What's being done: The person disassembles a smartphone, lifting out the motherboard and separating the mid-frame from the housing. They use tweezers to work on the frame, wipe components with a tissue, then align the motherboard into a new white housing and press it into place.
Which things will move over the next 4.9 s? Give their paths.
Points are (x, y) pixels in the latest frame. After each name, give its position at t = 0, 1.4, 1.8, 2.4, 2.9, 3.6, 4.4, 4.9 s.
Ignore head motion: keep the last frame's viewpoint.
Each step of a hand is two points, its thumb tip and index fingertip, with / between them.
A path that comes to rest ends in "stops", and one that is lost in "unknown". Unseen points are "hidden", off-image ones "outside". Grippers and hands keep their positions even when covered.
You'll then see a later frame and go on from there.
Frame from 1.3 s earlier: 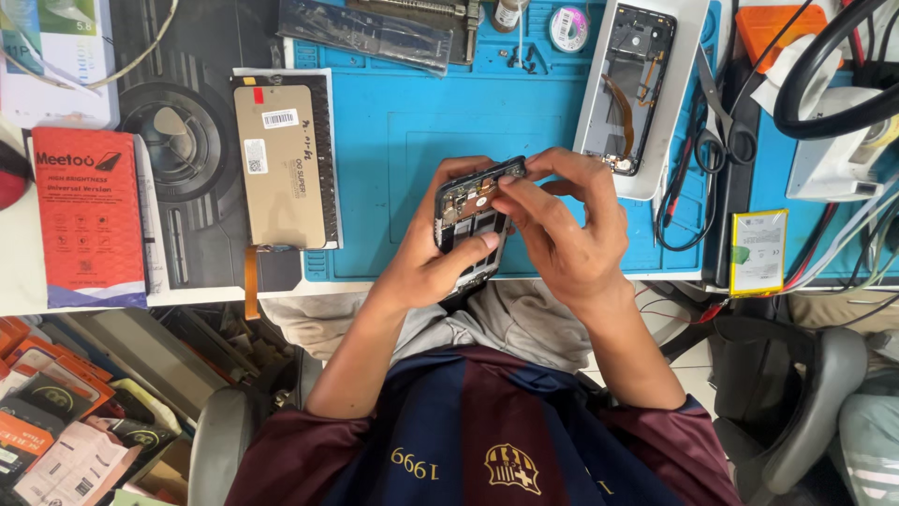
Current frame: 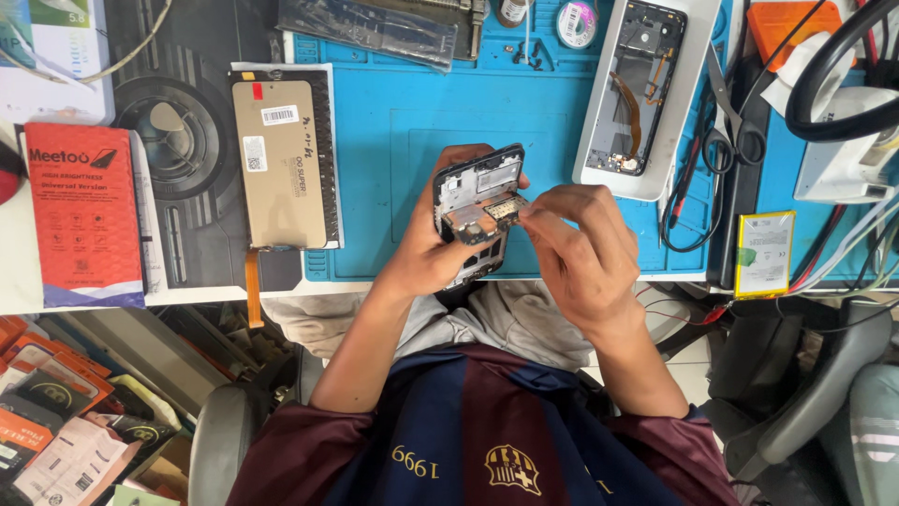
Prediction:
phone mid-frame: (475, 222) (483, 254) (490, 272) (509, 288) (510, 318) (504, 294) (498, 281) (490, 221)
copper-shielded motherboard: (485, 218) (500, 252) (520, 272) (604, 286) (621, 281) (609, 282) (593, 285) (695, 61)
left hand: (496, 227)/(493, 156) (497, 275)/(486, 160) (494, 299)/(490, 163) (526, 303)/(497, 231) (499, 315)/(512, 237) (511, 309)/(495, 211) (519, 305)/(506, 208) (452, 170)/(500, 146)
right hand: (526, 211)/(534, 207) (530, 247)/(548, 254) (543, 257)/(573, 268) (584, 281)/(649, 287) (607, 274)/(666, 286) (649, 319)/(652, 316) (623, 288)/(647, 297) (717, 77)/(737, 71)

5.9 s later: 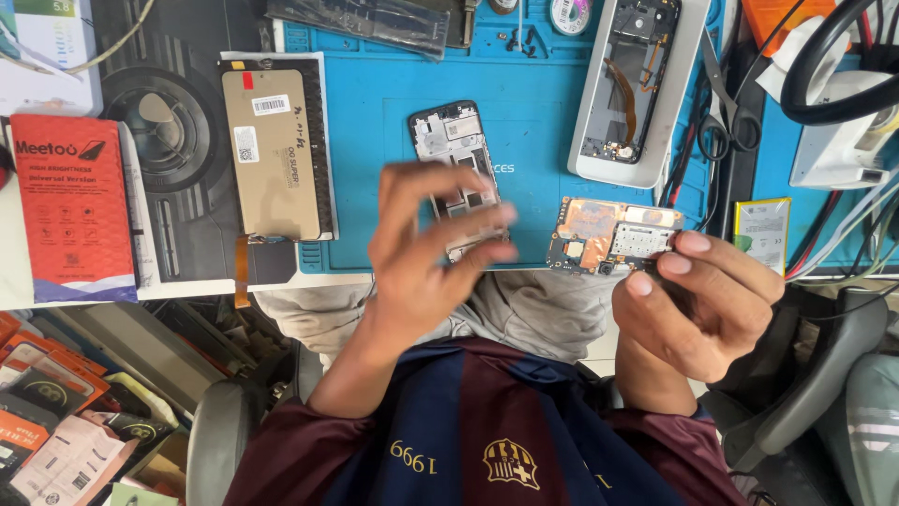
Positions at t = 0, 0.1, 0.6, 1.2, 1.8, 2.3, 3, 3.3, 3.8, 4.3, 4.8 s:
copper-shielded motherboard: (614, 238) (613, 237) (601, 242) (604, 241) (580, 219) (573, 222) (573, 228) (587, 236) (597, 205) (627, 169) (703, 102)
left hand: (522, 249)/(507, 209) (539, 281)/(535, 251) (546, 276)/(556, 259) (532, 276)/(556, 259) (533, 253)/(536, 239) (531, 262)/(535, 241) (519, 267)/(535, 252) (538, 273)/(551, 283) (481, 216)/(483, 201) (471, 225)/(475, 217) (482, 208)/(475, 197)
right hand: (632, 258)/(633, 291) (627, 255)/(630, 286) (613, 260)/(619, 298) (615, 259)/(615, 294) (585, 241)/(598, 267) (584, 242)/(597, 259) (584, 248)/(599, 262) (589, 253)/(612, 274) (607, 226)/(623, 243) (646, 178)/(666, 190) (716, 120)/(739, 114)

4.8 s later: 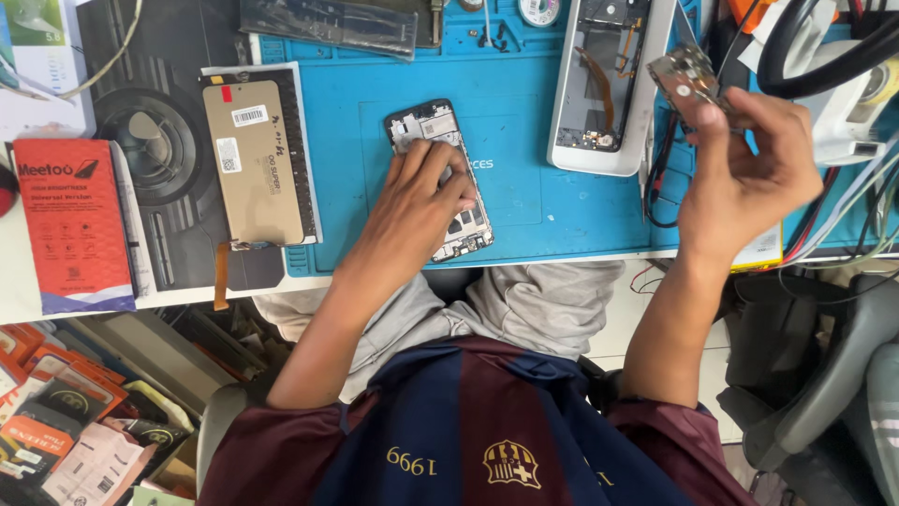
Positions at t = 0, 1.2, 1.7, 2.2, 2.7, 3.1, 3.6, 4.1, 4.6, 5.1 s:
phone mid-frame: (442, 180) (442, 180) (442, 180) (449, 179) (463, 171) (460, 172) (474, 130) (491, 117) (492, 112) (478, 119)
copper-shielded motherboard: (688, 84) (605, 54) (606, 56) (586, 53) stops
small black sub-board: hidden hidden hidden (473, 251) (503, 252) (515, 251) (505, 226) (506, 227) (503, 231) (504, 236)
left hand: (472, 205)/(464, 194) (559, 107)/(603, 65) (419, 175)/(374, 93) (423, 162)/(409, 103) (431, 162)/(395, 98) (422, 161)/(386, 103) (472, 218)/(448, 134) (483, 226)/(457, 147) (482, 225)/(456, 144) (480, 224)/(449, 140)
right hand: (705, 102)/(728, 94) (625, 59)/(623, 37) (634, 62)/(628, 39) (483, 220)/(486, 186) (522, 213)/(525, 180) (545, 210)/(521, 186) (539, 216)/(528, 166) (517, 231)/(524, 204) (513, 236)/(521, 210) (519, 238)/(522, 212)

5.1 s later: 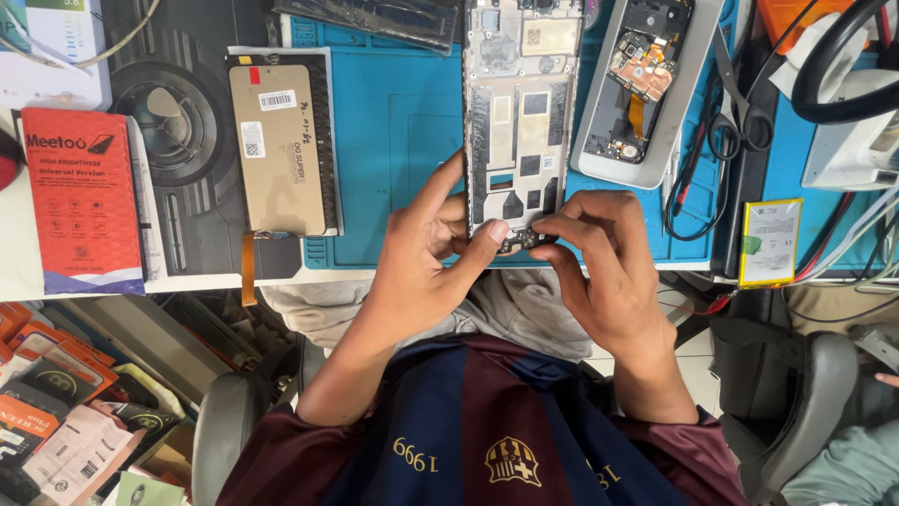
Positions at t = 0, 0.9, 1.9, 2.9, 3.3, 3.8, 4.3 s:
phone mid-frame: (518, 124) (569, 154) (629, 194) (583, 178) (556, 151) (538, 146) (594, 185)
small black sub-board: (523, 240) (531, 258) hidden (536, 268) (535, 266) (540, 264) (543, 269)
left hand: (499, 227)/(475, 140) (514, 260)/(494, 189) (522, 276)/(520, 223) (515, 269)/(503, 209) (509, 262)/(487, 192) (506, 260)/(483, 185) (522, 268)/(510, 215)
right hand: (536, 243)/(543, 218) (528, 257)/(554, 238) (543, 261)/(552, 250) (533, 268)/(557, 248) (535, 275)/(564, 240) (539, 275)/(575, 244) (548, 257)/(561, 242)

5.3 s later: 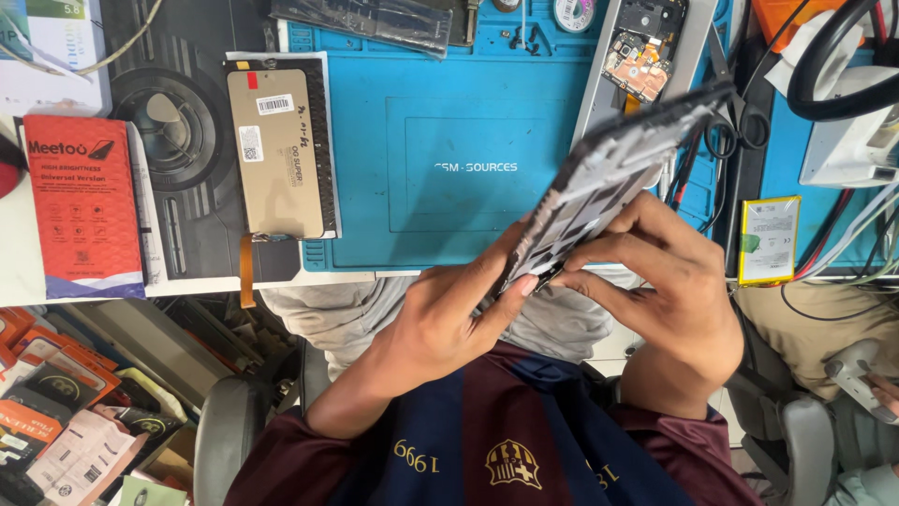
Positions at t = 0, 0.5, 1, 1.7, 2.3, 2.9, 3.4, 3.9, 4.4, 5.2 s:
phone mid-frame: (597, 190) (539, 155) (510, 125) (516, 117) (516, 123) (454, 140) (449, 140) (451, 142) (455, 148) (414, 129)
small black sub-board: (548, 278) (569, 280) (652, 154) (618, 122) (605, 130) stops
left hand: (531, 277)/(523, 221) (517, 269)/(496, 195) (502, 218)/(487, 156) (505, 205)/(496, 148) (508, 223)/(495, 166) (483, 216)/(454, 134) (492, 204)/(456, 140) (492, 201)/(465, 147) (494, 204)/(473, 150) (455, 191)/(410, 121)
right hand: (564, 283)/(576, 253) (574, 290)/(603, 251) (641, 160)/(666, 131) (622, 134)/(622, 114) (584, 216)/(590, 197) (536, 233)/(539, 210) (529, 227)/(535, 202) (524, 220)/(530, 196) (526, 226)/(531, 203) (675, 155)/(684, 136)

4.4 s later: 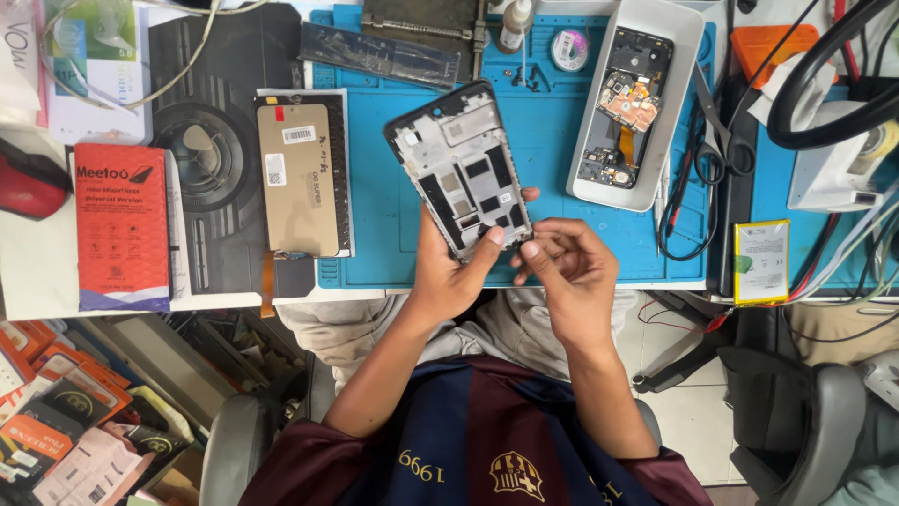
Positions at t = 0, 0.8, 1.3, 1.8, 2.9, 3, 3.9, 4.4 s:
phone mid-frame: (461, 174) (423, 157) (379, 160) (372, 161) (352, 162) (356, 161) (2, 390) (91, 382)
copper-shielded motherboard: (629, 101) (629, 101) (629, 101) (629, 101) hidden hidden hidden (612, 162)
white plastic tray with phone back housing: (635, 108) (635, 108) (635, 108) (626, 105) hidden hidden (622, 158) (622, 158)
metal tweezers: (81, 98) (81, 98) (81, 98) (81, 98) (81, 98) (81, 98) (150, 88) (179, 84)
left hand: (498, 226)/(478, 175) (461, 214)/(419, 149) (439, 204)/(367, 151) (435, 202)/(360, 151) (416, 198)/(336, 153) (417, 200)/(337, 152) (74, 450)/outside (150, 404)/(84, 369)
right hand: (529, 247)/(534, 226) (668, 180)/(676, 162) (710, 93)/(725, 75) (649, 79)/(698, 34) unknown

